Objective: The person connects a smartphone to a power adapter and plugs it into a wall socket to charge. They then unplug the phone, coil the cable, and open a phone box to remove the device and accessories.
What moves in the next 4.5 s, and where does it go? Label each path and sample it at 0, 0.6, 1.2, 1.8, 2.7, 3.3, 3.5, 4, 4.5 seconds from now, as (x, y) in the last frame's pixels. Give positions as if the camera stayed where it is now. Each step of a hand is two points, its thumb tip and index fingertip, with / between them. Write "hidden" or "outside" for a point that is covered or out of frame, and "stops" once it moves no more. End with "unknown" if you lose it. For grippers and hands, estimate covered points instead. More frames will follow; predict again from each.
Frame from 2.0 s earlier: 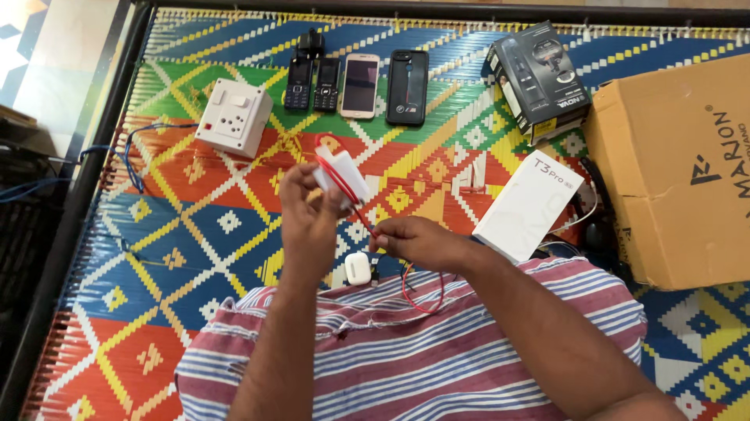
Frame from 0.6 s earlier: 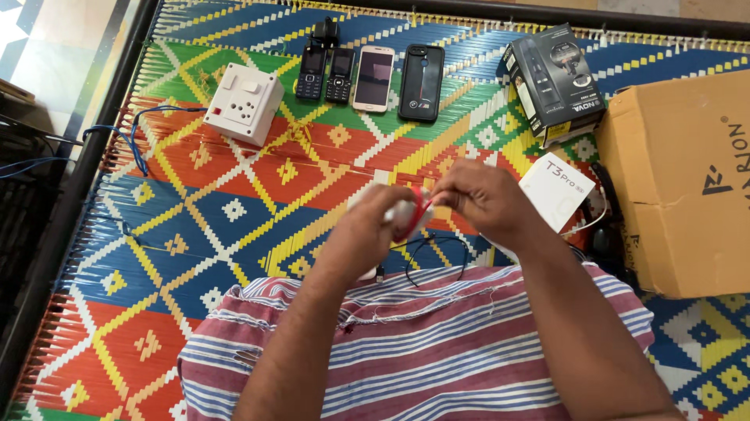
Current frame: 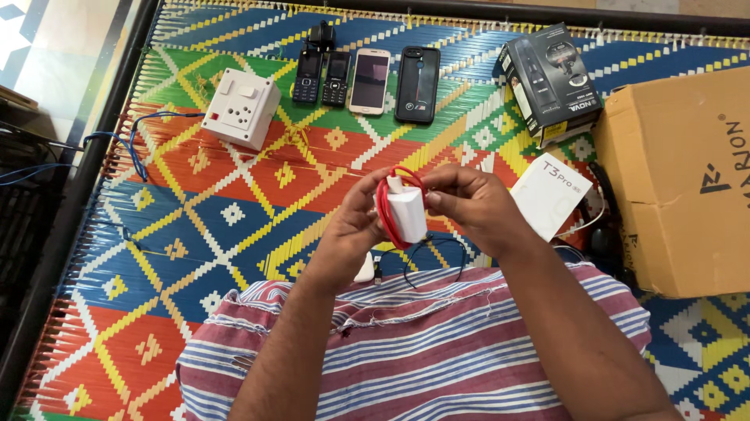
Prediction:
white charger with red cable: (404, 214) (417, 230) (418, 232) (411, 218) (375, 188) (367, 161) (417, 73) (414, 26) (419, 27)
left hand: (392, 220)/(389, 172) (400, 230)/(407, 189) (394, 230)/(411, 189) (401, 222)/(405, 183) (383, 198)/(367, 167) (390, 196)/(371, 171) (399, 196)/(381, 173) (410, 202)/(403, 189) (405, 198)/(399, 186)
right hand: (435, 195)/(424, 188) (447, 190)/(440, 176) (439, 206)/(421, 186) (431, 203)/(425, 179) (395, 234)/(408, 168) (395, 190)/(408, 151) (434, 103)/(451, 65) (439, 49)/(442, 13) (437, 62)/(452, 2)

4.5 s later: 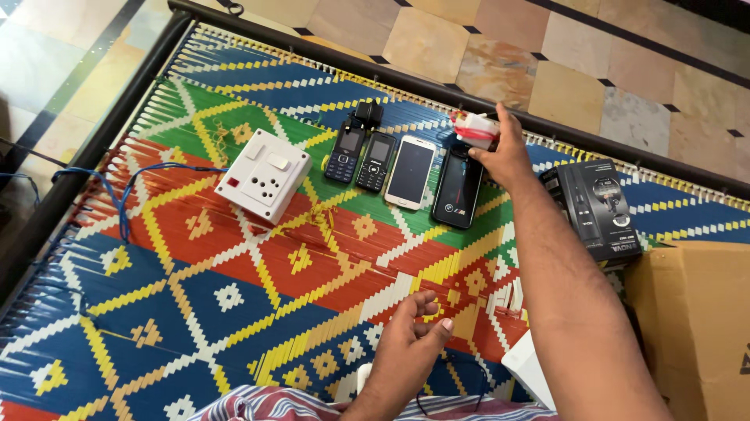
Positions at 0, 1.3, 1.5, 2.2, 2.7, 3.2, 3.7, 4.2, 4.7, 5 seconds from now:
white T3 Pro phone box: (530, 367) (574, 340) (564, 330) (545, 322) (410, 316) (395, 315) (399, 323) (397, 320) (404, 331) (406, 323)
white socket box: (264, 177) (264, 177) (264, 177) (264, 177) (264, 177) (264, 177) (264, 177) (264, 177) (266, 175) (267, 197)
thin black cable: (457, 379) (457, 379) (457, 379) (449, 368) (552, 367) stops
left hand: (447, 321)/(433, 295) (427, 387)/(410, 336) (426, 387)/(406, 339) (434, 398)/(401, 339) (433, 418)/(421, 406) (386, 310)/(375, 311) (375, 300)/(386, 307) (362, 269)/(305, 264) (284, 210)/(207, 171) (288, 225)/(211, 195)
right hand: (472, 154)/(501, 105) (575, 327)/(602, 301) (542, 306)/(629, 299) (519, 325)/(595, 279) (391, 332)/(440, 265) (408, 311)/(409, 308) (410, 309)/(401, 313) (404, 313)/(419, 307) (412, 321)/(426, 306) (412, 314)/(426, 301)

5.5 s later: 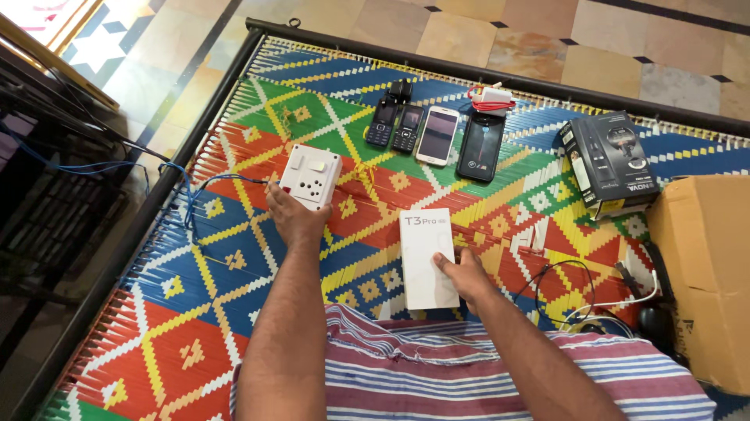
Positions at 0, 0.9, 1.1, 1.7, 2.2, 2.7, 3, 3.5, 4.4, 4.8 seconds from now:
white T3 Pro phone box: (429, 258) (431, 236) (431, 236) (429, 251) (421, 233) (421, 226) (417, 228) (412, 229) (412, 247) (411, 248)
left hand: (330, 205)/(267, 183) (454, 274)/(424, 260) (486, 296)/(450, 276) (422, 269)/(402, 272) (401, 251)/(408, 248) (402, 255)/(400, 244) (405, 249)/(414, 246) (407, 240)/(408, 242) (364, 227)/(412, 218) (368, 228)/(412, 220)
right hand: (436, 255)/(449, 252) (445, 263)/(445, 261) (455, 250)/(462, 244) (446, 261)/(445, 264) (443, 249)/(438, 238) (443, 254)/(448, 225) (437, 252)/(440, 227) (441, 238)/(437, 228) (441, 278)/(443, 262) (458, 270)/(452, 271)

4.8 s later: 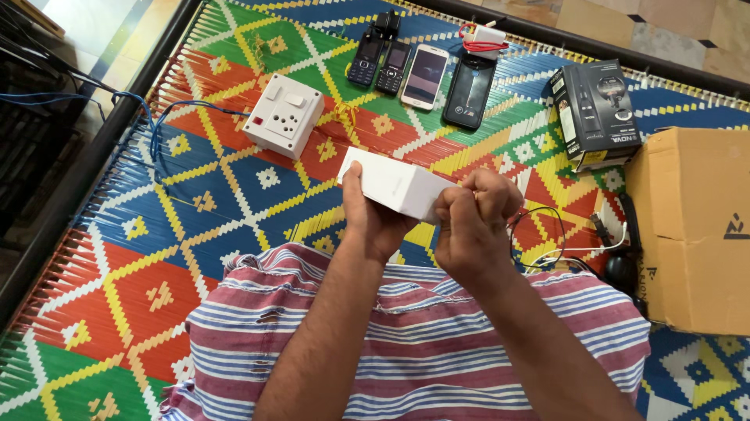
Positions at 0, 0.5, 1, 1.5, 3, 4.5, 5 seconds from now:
white T3 Pro phone box: (398, 186) (391, 176) (394, 174) (390, 175) (443, 186) (409, 164) (433, 191)
left hand: (353, 166)/(400, 160) (339, 164)/(384, 150) (340, 164)/(385, 155) (339, 169)/(380, 159) (460, 220)/(432, 174) (383, 164)/(385, 146) (402, 187)/(442, 173)
right hand: (448, 206)/(442, 207) (427, 247)/(436, 253) (423, 205)/(434, 186) (448, 187)/(450, 193) (448, 209)/(455, 194) (423, 231)/(431, 168) (430, 218)/(463, 153)

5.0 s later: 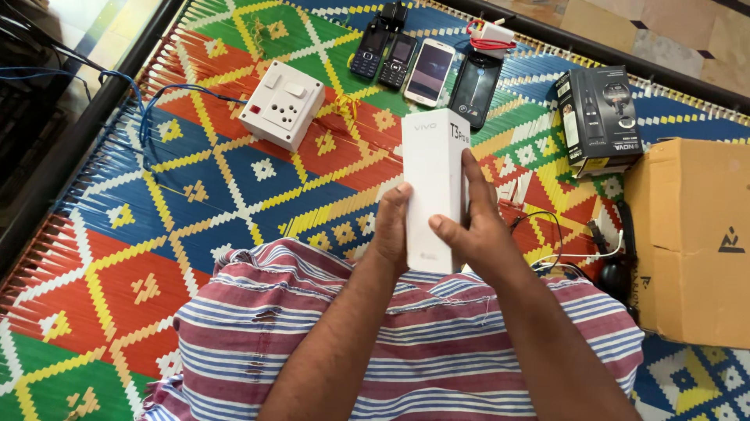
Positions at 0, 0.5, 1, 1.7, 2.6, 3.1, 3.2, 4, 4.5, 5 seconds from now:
white T3 Pro phone box: (436, 191) (425, 190) (425, 188) (427, 186) (422, 184) (422, 177) (421, 172) (398, 143) (404, 137) (405, 140)
left hand: (405, 185)/(444, 172) (379, 174)/(429, 160) (378, 174)/(428, 158) (381, 172)/(429, 158) (379, 170)/(425, 155) (380, 167)/(420, 156) (381, 163)/(421, 150) (351, 140)/(402, 120) stops
right hand: (434, 219)/(468, 153) (407, 228)/(450, 159) (407, 228)/(451, 157) (413, 224)/(455, 156) (411, 220)/(452, 154) (412, 209)/(450, 148) (412, 203)/(450, 147) (401, 210)/(459, 154) (410, 203)/(497, 143) (407, 204)/(496, 145)

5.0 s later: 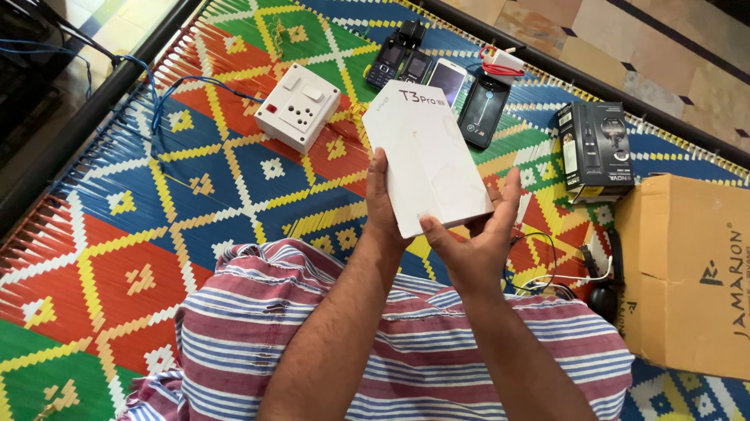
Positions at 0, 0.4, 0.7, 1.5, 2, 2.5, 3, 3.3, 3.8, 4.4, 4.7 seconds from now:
white T3 Pro phone box: (427, 158) (434, 156) (435, 157) (435, 149) (441, 137) (462, 86) (443, 96) (443, 96) (445, 97) (443, 93) (442, 102)
left hand: (374, 152)/(422, 134) (382, 151)/(432, 139) (381, 153)/(434, 139) (381, 153)/(432, 135) (403, 144)/(440, 139) (418, 94)/(460, 95) (410, 111)/(437, 110) (411, 115)/(440, 109) (415, 122)/(442, 116) (404, 120)/(439, 107) (393, 127)/(435, 111)
right hand: (425, 220)/(514, 171) (433, 217)/(526, 169) (434, 216)/(518, 168) (442, 216)/(512, 166) (450, 200)/(516, 155) (460, 155)/(524, 118) (440, 162)/(495, 126) (450, 160)/(501, 122) (452, 167)/(506, 125) (455, 170)/(505, 126) (434, 186)/(503, 133)

